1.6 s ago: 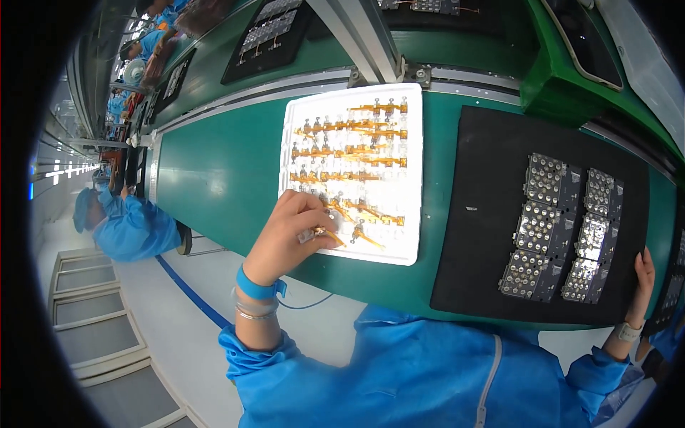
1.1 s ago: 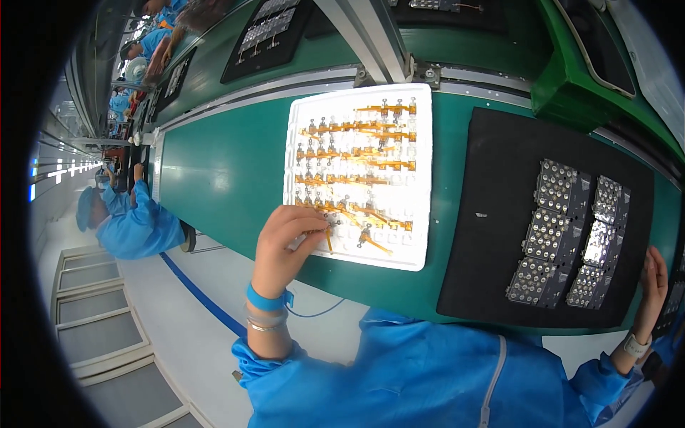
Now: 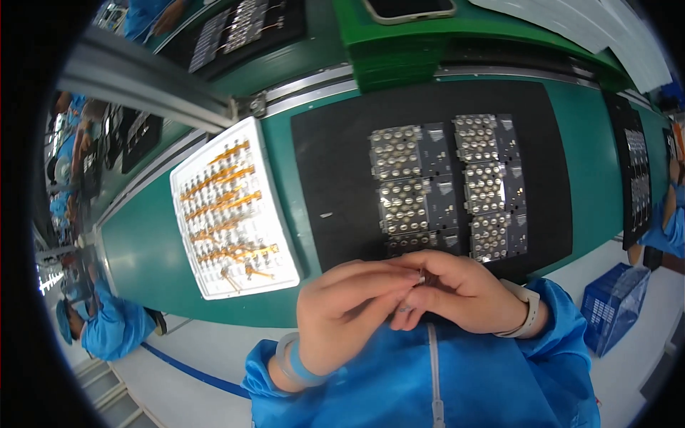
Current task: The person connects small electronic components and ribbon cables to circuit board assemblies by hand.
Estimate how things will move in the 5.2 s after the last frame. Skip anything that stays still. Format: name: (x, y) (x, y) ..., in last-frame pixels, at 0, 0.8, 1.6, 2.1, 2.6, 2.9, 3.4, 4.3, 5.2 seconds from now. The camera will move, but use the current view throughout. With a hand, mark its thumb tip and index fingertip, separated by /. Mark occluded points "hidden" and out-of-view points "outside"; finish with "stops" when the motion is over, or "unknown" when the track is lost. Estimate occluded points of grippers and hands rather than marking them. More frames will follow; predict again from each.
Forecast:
orange ribbon cable with metal bracket: hidden (467, 286) (469, 263) (474, 255) stops
orange ribbon cable with metal bracket: hidden hidden hidden (494, 270) (469, 258) (466, 261) (457, 248) (468, 250) (458, 241)
left hand: (405, 299)/(409, 281) (421, 305)/(431, 284) (412, 295)/(441, 267) (435, 288)/(453, 262) (441, 283)/(450, 255) (441, 281)/(445, 253) (419, 268)/(427, 244) (442, 268)/(456, 248) (434, 264)/(440, 237)
right hand: (411, 298)/(386, 270) (466, 294)/(475, 289) (474, 268)/(492, 269) (503, 276)/(499, 275) (478, 267)/(471, 262) (473, 266)/(468, 260) (473, 252)/(475, 248) (462, 242)/(464, 236) (466, 247)/(470, 242)

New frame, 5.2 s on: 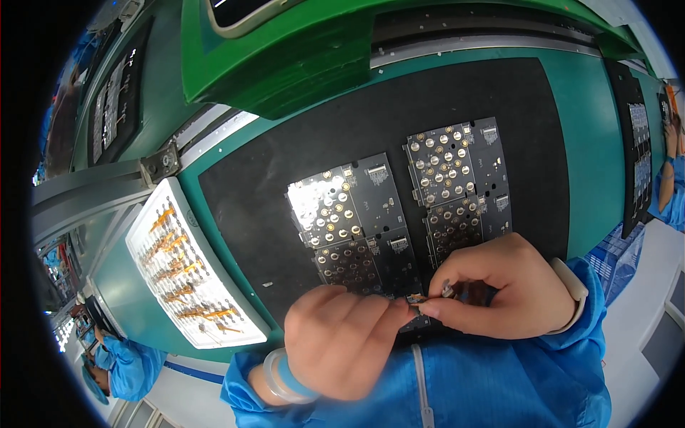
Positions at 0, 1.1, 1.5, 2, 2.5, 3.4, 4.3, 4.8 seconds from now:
orange ribbon cable with metal bracket: (423, 302) (433, 319) (426, 333) (425, 326) (427, 307) (426, 264) (435, 258) (435, 258)
orange ribbon cable with metal bracket: hidden hidden hidden hidden hidden hidden (475, 298) (421, 262)
left hand: (398, 320)/(399, 301) (409, 340)/(396, 320) (411, 341)/(401, 333) (415, 338)/(403, 329) (382, 335)/(360, 324) (375, 305)/(393, 269) (401, 310)/(415, 281) (387, 284)/(390, 267)
right hand: (430, 316)/(437, 304) (436, 326)/(432, 315) (445, 333)/(435, 323) (448, 320)/(438, 311) (431, 310)/(439, 300) (437, 270)/(457, 267) (473, 308)/(476, 287) (433, 277)/(442, 262)

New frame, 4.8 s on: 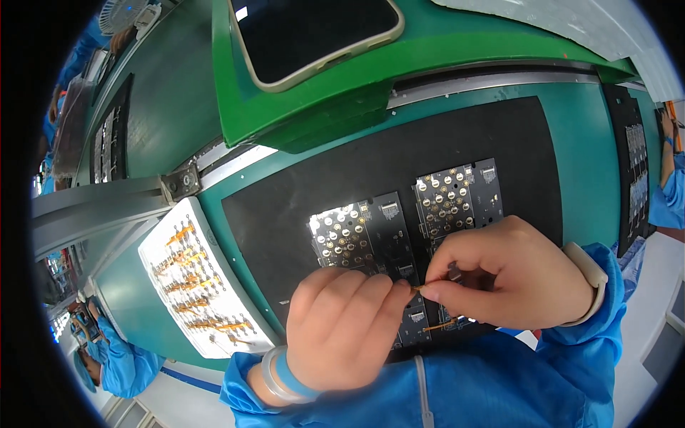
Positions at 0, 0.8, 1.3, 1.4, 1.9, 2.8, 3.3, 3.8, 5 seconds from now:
orange ribbon cable with metal bracket: (426, 288) (419, 230) stops
orange ribbon cable with metal bracket: hidden hidden hidden (461, 291) (488, 227) (490, 205) (506, 192) (489, 194) (489, 194)
orange ribbon cable with metal bracket: (242, 342) (242, 342) (242, 342) (242, 342) hidden hidden hidden (246, 338) (472, 341)
left hand: (394, 305)/(399, 291) (372, 285)/(390, 237) (397, 299)/(416, 261) (429, 311)/(444, 281) (442, 261)/(453, 233) (440, 245)/(470, 203) (443, 287)/(471, 241) (243, 348)/(235, 343) (452, 365)/(475, 352)
right hand: (435, 300)/(444, 288) (421, 237)/(442, 239) (469, 293)/(450, 232) (466, 306)/(443, 243) (505, 234)/(511, 225) (501, 205)/(506, 197) (513, 198)/(510, 181) (560, 193)/(555, 183) (459, 352)/(453, 331)

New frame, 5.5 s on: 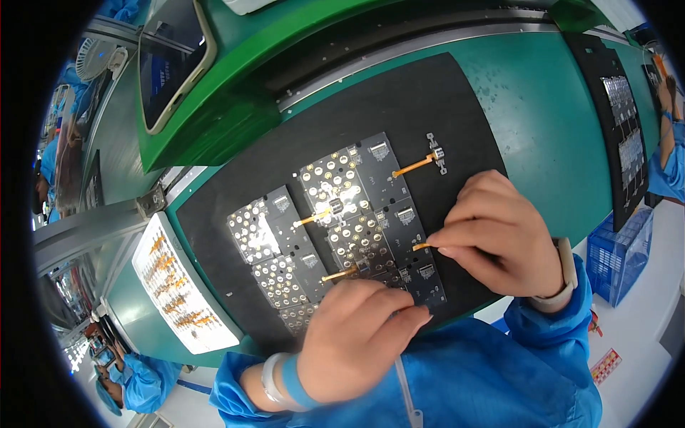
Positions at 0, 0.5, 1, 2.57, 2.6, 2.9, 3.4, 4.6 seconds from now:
orange ribbon cable with metal bracket: (428, 245) (443, 266) (443, 264) (432, 235) stops
left hand: (404, 319)/(412, 304) (402, 290)/(406, 268) (402, 288)/(404, 263) (384, 288)/(398, 246) (384, 287)/(398, 246) (389, 287)/(405, 243) (271, 296)/(257, 271) (352, 366)/(350, 344)
right hand: (447, 259)/(440, 245) (438, 279)/(441, 268) (440, 276)/(444, 268) (440, 247)/(442, 236) (440, 246)/(441, 236) (443, 244)/(445, 235) (490, 195)/(482, 174) (368, 384)/(352, 388)

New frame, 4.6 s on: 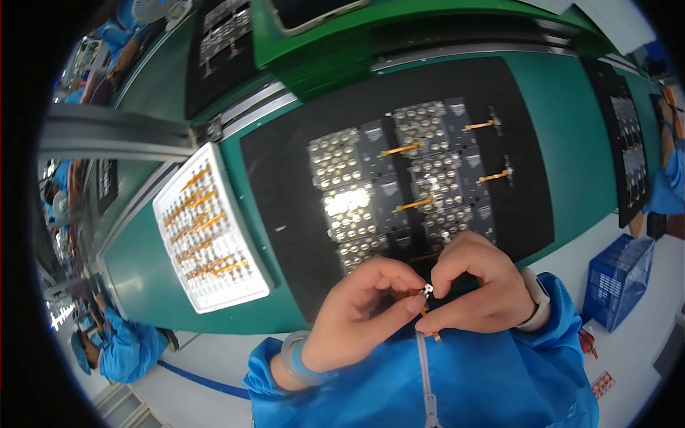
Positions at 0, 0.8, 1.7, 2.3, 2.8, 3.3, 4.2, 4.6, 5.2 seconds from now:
black foam tray with circuit boards: (401, 184) (401, 184) (401, 184) (396, 188) (424, 200) (553, 200) (651, 181) (630, 148) (639, 138)
orange ribbon cable with metal bracket: hidden (434, 251) (434, 251) (434, 251) (454, 278) (576, 278) hidden hidden hidden
orange ribbon cable with metal bracket: (417, 203) (417, 203) (417, 203) (417, 203) (444, 213) (588, 226) hidden hidden hidden
orange ribbon cable with metal bracket: (401, 149) (401, 149) (401, 149) (401, 149) (429, 148) (596, 175) hidden hidden hidden
orange ribbon cable with metal bracket: (482, 125) (482, 125) (482, 125) (482, 125) (520, 128) (633, 191) hidden hidden hidden
orange ribbon cable with metal bracket: (496, 177) (496, 177) (496, 177) (496, 177) (533, 187) (626, 235) hidden hidden hidden
orange ribbon cable with metal bracket: (427, 312) (474, 291) (483, 245) (491, 233) (543, 244) (615, 275) hidden hidden hidden
left hand: (414, 306)/(418, 278) (447, 297)/(458, 281) (450, 274)/(469, 242) (323, 241)/(335, 205) (221, 283)/(215, 277) (230, 271)/(221, 266) (213, 267)/(200, 262) (226, 270)/(210, 267) (422, 307)/(419, 318)
right hand: (430, 326)/(420, 324) (484, 291)/(486, 281) (497, 242)/(503, 236) (530, 181)/(542, 160) (574, 171)/(552, 150) (615, 255)/(616, 233) (649, 249)/(645, 235) (648, 219)/(644, 209) (514, 216)/(481, 250)

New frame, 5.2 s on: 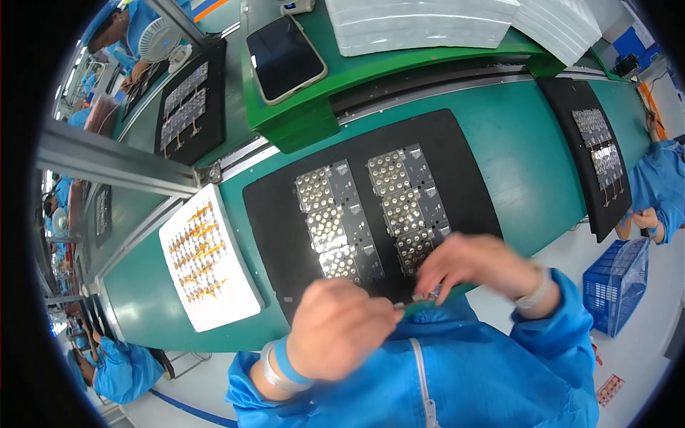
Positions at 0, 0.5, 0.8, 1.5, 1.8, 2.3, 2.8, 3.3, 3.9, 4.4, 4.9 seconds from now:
orange ribbon cable with metal bracket: (420, 299) (365, 241) (361, 221) (370, 186) (369, 184) (369, 178) stops
orange ribbon cable with metal bracket: hidden hidden hidden hidden hidden (381, 208) (379, 227) (381, 223) stops
orange ribbon cable with metal bracket: hidden hidden hidden hidden hidden hidden hidden hidden (399, 253) (398, 274) (394, 289)
left hand: (382, 316)/(377, 323) (355, 264)/(339, 235) (350, 249)/(346, 223) (291, 222)/(289, 199) (340, 232)/(348, 196) (356, 237)/(363, 207) (344, 271)/(348, 251) (345, 265)/(350, 236) (373, 279)/(377, 248) (375, 309)/(373, 292) (375, 308)/(375, 288)
right hand: (462, 235)/(438, 268) (383, 245)/(380, 257) (368, 223)/(373, 234) (381, 189)/(395, 191) (381, 188)/(394, 190) (392, 217)/(401, 218) (387, 238)/(399, 239) (386, 230)/(402, 236) (409, 248)/(397, 232) (399, 282)/(408, 279) (390, 289)/(398, 293)

